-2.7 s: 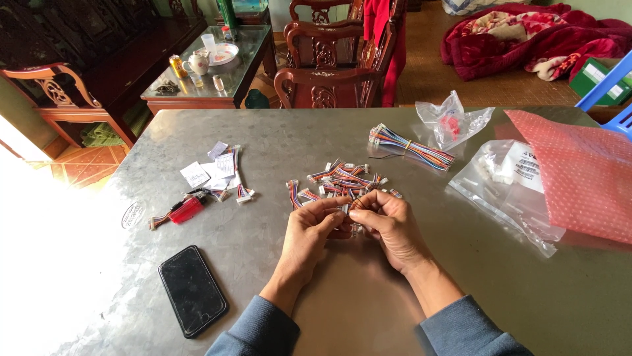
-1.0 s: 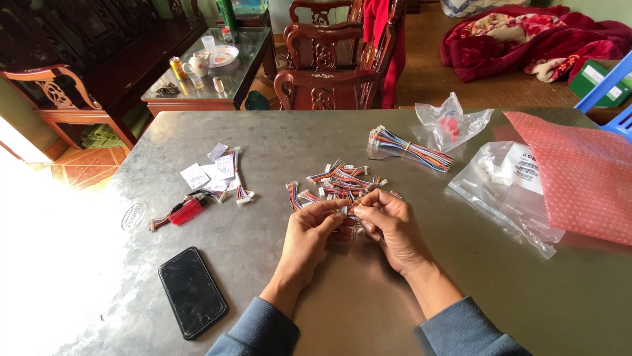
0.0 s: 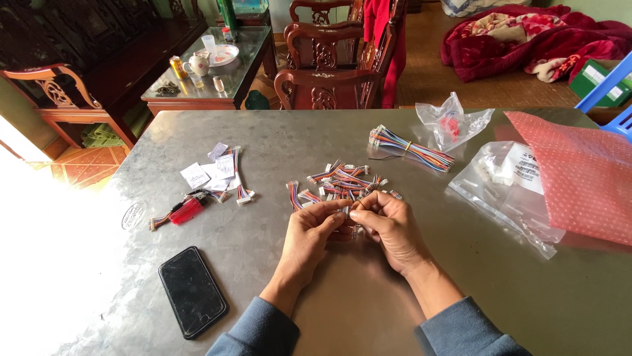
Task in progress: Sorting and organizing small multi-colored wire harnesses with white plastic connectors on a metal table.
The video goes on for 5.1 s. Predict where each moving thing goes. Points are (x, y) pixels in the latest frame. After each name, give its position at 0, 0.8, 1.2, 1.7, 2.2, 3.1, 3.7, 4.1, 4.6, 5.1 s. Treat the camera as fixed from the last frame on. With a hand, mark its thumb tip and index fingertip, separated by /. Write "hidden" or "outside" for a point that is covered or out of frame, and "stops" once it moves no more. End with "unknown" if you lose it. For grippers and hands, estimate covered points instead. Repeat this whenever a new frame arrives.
multi-colored wire harness with white connectors: (357, 206) (357, 208) (357, 208) (355, 209) (423, 206) (439, 221) stops
multi-colored wire harness with white connectors: hidden hidden hidden hidden (383, 224) (353, 238) (364, 210) stops
left hand: (346, 215)/(351, 200) (346, 215)/(352, 201) (345, 215)/(351, 201) (342, 215)/(351, 202) (303, 215)/(297, 187) (332, 226)/(329, 229) (358, 233)/(361, 236) (348, 217)/(352, 227) (352, 223)/(350, 238) (345, 239)/(348, 226)
right hand: (352, 214)/(359, 214) (358, 214)/(364, 215) (357, 215)/(362, 216) (353, 216)/(358, 215) (420, 206)/(427, 206) (387, 204)/(386, 205) (356, 211)/(369, 218) (352, 213)/(358, 225) (352, 211)/(356, 224) (357, 200)/(353, 209)

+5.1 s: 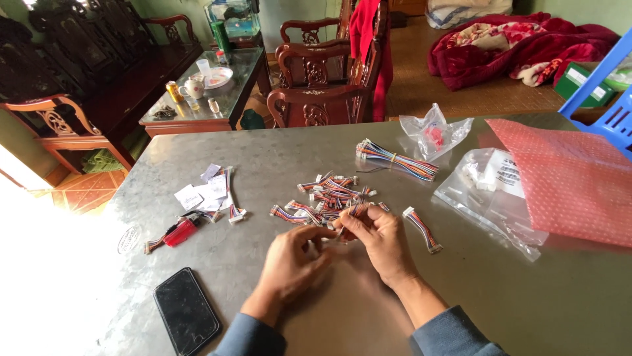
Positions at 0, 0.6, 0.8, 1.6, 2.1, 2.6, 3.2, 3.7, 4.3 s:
multi-colored wire harness with white connectors: (351, 220) (359, 210) (355, 207) (354, 215) (347, 220) (341, 224) (342, 224) (348, 218) (347, 220)
left hand: (333, 253)/(336, 239) (330, 244)/(329, 240) (336, 234)/(334, 223) (326, 227)/(333, 212) (328, 228)/(332, 209) (326, 233)/(332, 216) (328, 224)/(332, 222) (331, 226)/(334, 223) (331, 235)/(335, 213)
right hand: (343, 214)/(339, 223) (350, 220)/(355, 222) (349, 220)/(356, 226) (342, 228)/(346, 224) (339, 234)/(339, 229) (332, 237)/(332, 231) (336, 232)/(336, 227) (339, 228)/(342, 226) (343, 233)/(348, 230)

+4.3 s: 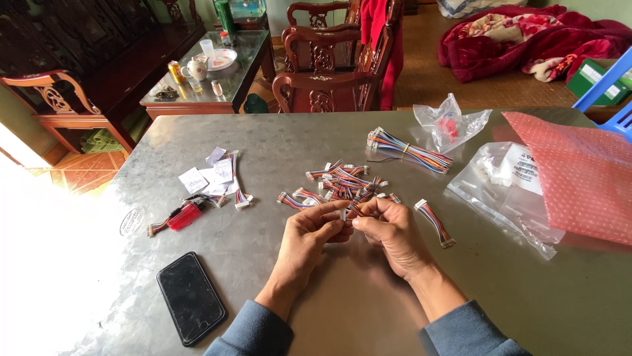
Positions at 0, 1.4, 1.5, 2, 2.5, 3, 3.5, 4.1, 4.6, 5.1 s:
left hand: (342, 224)/(346, 201) (344, 214)/(347, 214) (344, 215)/(347, 214) (345, 224)/(348, 206) (345, 225)/(348, 203) (343, 224)/(348, 206) (343, 216)/(346, 211) (343, 225)/(347, 203) (342, 225)/(345, 205) (344, 216)/(347, 212)

